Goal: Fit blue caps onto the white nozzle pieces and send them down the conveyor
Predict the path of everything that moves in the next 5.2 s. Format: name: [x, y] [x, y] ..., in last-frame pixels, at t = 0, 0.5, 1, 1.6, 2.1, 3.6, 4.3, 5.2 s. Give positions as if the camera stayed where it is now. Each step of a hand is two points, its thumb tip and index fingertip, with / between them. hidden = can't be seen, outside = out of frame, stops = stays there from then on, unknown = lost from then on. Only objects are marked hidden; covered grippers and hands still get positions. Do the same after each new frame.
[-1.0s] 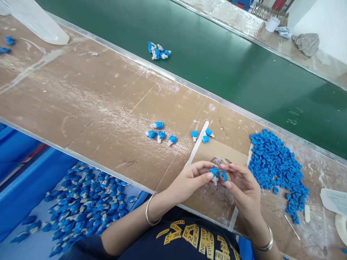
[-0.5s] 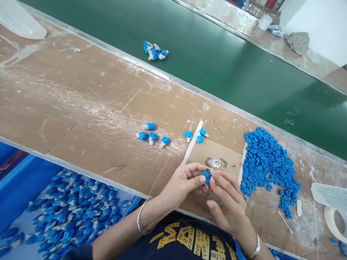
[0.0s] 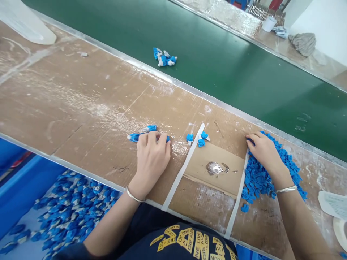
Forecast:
blue and white nozzle piece: [175, 157] [149, 137] stops
blue and white nozzle piece: [190, 138] [191, 139] [190, 154] [204, 182] [201, 181] [153, 133] stops
blue and white nozzle piece: [205, 136] [205, 136] [205, 136] [205, 136] [205, 136] [217, 133] [207, 181] [168, 139]
small blue cap: hidden [243, 143] [219, 169] [214, 181] [205, 178] hidden hidden hidden
small blue cap: hidden hidden hidden hidden hidden [216, 169] [218, 178] hidden
left hand: [169, 141]/[169, 137] [189, 142]/[192, 139] [192, 159]/[191, 152] [210, 187]/[208, 176] [205, 185]/[203, 178] [212, 136]/[217, 134] [211, 188]/[205, 172] [171, 151]/[178, 150]
right hand: [248, 139]/[243, 137] [244, 143]/[240, 143] [222, 173]/[217, 164] [215, 188]/[218, 177] [206, 200]/[203, 180] [220, 176]/[214, 166] [219, 185]/[217, 176] [239, 170]/[235, 159]

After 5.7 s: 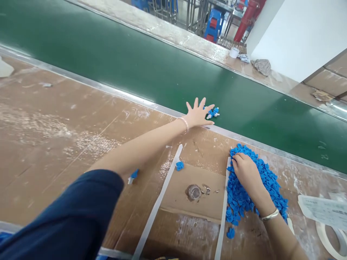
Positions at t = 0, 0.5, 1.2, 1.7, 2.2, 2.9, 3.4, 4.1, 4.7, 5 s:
blue and white nozzle piece: [179, 166] [179, 166] [178, 170] [177, 173] [175, 204] [184, 225] [188, 229] [146, 186] [139, 183] [135, 182]
bunch of blue and white nozzle pieces: [212, 112] [208, 117] [190, 145] [188, 145] [188, 145] [188, 145] [188, 145] [188, 145] hidden hidden
small blue cap: hidden hidden hidden [221, 168] [202, 195] [195, 221] [192, 226] hidden hidden hidden
small blue cap: [230, 233] [230, 233] [230, 233] [230, 233] [230, 233] hidden hidden [231, 233] [231, 224] [232, 227]
left hand: [213, 123]/[213, 106] [210, 120]/[211, 119] [186, 163]/[190, 156] [173, 176]/[175, 175] [175, 211]/[176, 199] [184, 236]/[184, 219] [187, 239]/[185, 224] [147, 190]/[153, 185] [182, 165]/[189, 168] [187, 166]/[190, 167]
right hand: [234, 158]/[229, 159] [238, 164]/[235, 161] [225, 168]/[220, 165] [221, 171]/[218, 168] [205, 197]/[201, 188] [197, 230]/[196, 220] [195, 236]/[189, 233] [234, 248]/[230, 234] [232, 243]/[225, 229] [237, 250]/[227, 235]

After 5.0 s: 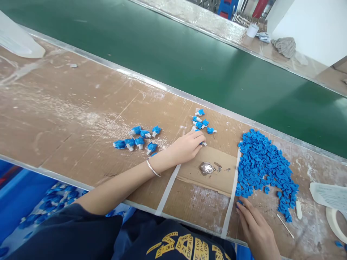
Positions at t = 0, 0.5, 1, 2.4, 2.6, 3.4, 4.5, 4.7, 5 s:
blue and white nozzle piece: [203, 144] [190, 155] [193, 160] hidden hidden [201, 150] [203, 193] [189, 181] [161, 154]
small blue cap: [240, 201] [221, 176] [209, 171] [238, 239] [251, 244] [246, 184] [204, 191] hidden hidden
left hand: [199, 145]/[203, 146] [182, 159]/[194, 163] [189, 161]/[197, 161] unknown
right hand: [244, 219]/[235, 207] [222, 183]/[220, 174] [209, 177]/[208, 168] [239, 249]/[242, 241] [255, 256]/[255, 244] [255, 190]/[249, 179] [212, 219]/[206, 199] [247, 202]/[244, 197] [240, 200]/[234, 193]

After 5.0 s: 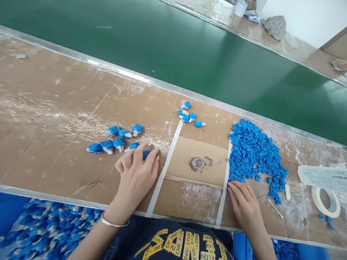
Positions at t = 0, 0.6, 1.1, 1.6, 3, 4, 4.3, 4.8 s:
blue and white nozzle piece: [200, 123] [203, 126] [196, 133] [184, 145] [182, 191] hidden hidden [138, 139]
blue and white nozzle piece: [192, 117] [192, 117] [192, 117] [192, 117] [192, 117] [198, 117] [200, 116] [198, 181]
small blue cap: hidden [237, 188] [229, 186] [220, 184] [185, 189] hidden hidden hidden
left hand: [154, 158]/[157, 152] [197, 126]/[200, 125] [194, 134]/[196, 132] [184, 150]/[186, 142] [183, 195]/[187, 188] [195, 118]/[194, 118] [198, 119]/[199, 119] [200, 186]/[205, 180]
right hand: [233, 192]/[226, 186] [241, 191]/[238, 184] [246, 199]/[229, 187] [223, 189]/[218, 177] [191, 211]/[184, 194] [233, 174]/[234, 178] [242, 175]/[241, 178] [244, 193]/[230, 186]

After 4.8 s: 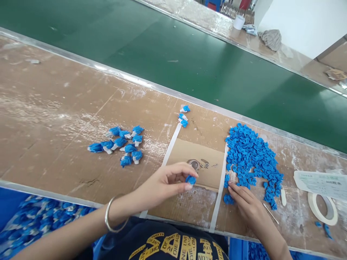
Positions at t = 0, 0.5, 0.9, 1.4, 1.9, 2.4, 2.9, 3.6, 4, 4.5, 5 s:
blue and white nozzle piece: [191, 181] [179, 194] [167, 182] [170, 191] [174, 178] hidden hidden [134, 137] [134, 137] hidden hidden
blue and white nozzle piece: [184, 123] [184, 123] [184, 123] [184, 123] [184, 123] [184, 123] [178, 134] [172, 181] [175, 187] [148, 138] hidden
small blue cap: hidden hidden [190, 168] [185, 188] hidden hidden hidden hidden hidden hidden hidden
small blue cap: hidden hidden hidden hidden hidden hidden [221, 178] [182, 180] [177, 184] hidden hidden
left hand: [193, 186]/[198, 180] [181, 197]/[183, 187] [173, 186]/[176, 177] [177, 196]/[179, 185] [172, 182]/[179, 179] [165, 128]/[168, 127] [177, 137]/[179, 135] [169, 185]/[175, 175] [174, 190]/[176, 183] [149, 143]/[151, 147] [175, 120]/[180, 116]
right hand: [238, 197]/[225, 189] [226, 191]/[223, 180] [194, 173]/[186, 161] [188, 193]/[185, 189] [209, 200]/[204, 189] [228, 186]/[223, 178] [220, 185]/[218, 171] [186, 190]/[188, 167] [181, 200]/[174, 186] [232, 178]/[223, 167] [236, 183]/[223, 171]

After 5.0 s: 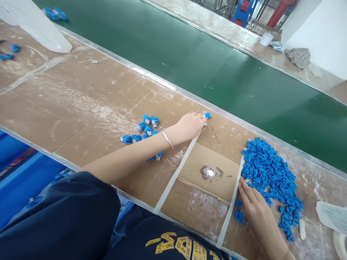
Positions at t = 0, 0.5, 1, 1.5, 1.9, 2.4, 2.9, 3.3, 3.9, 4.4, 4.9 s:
blue and white nozzle piece: [205, 123] [199, 133] [200, 160] [201, 194] [192, 178] [176, 158] [162, 142] stops
blue and white nozzle piece: [207, 116] [207, 116] [207, 116] [207, 116] [207, 116] [207, 116] [207, 117] [207, 127] [192, 190] [195, 189] [196, 186]
small blue cap: hidden [218, 176] [217, 183] [205, 193] hidden hidden hidden hidden hidden hidden hidden
small blue cap: hidden hidden hidden hidden hidden hidden hidden hidden [246, 183] [228, 182] [209, 186]
left hand: [198, 125]/[202, 122] [198, 135]/[200, 133] [203, 165]/[203, 159] [204, 200]/[199, 186] [193, 177]/[193, 179] [192, 129]/[194, 125] [207, 122]/[208, 117] [209, 131]/[208, 127] [193, 193]/[194, 186] [197, 190]/[199, 184] [197, 188]/[201, 180]
right hand: [250, 199]/[237, 184] [220, 184]/[217, 168] [216, 191]/[220, 174] [206, 202]/[204, 192] [228, 196]/[224, 186] [247, 180]/[244, 174] [253, 186]/[244, 184] [249, 199]/[244, 189] [246, 190]/[243, 183] [229, 189]/[230, 175] [210, 192]/[217, 175]

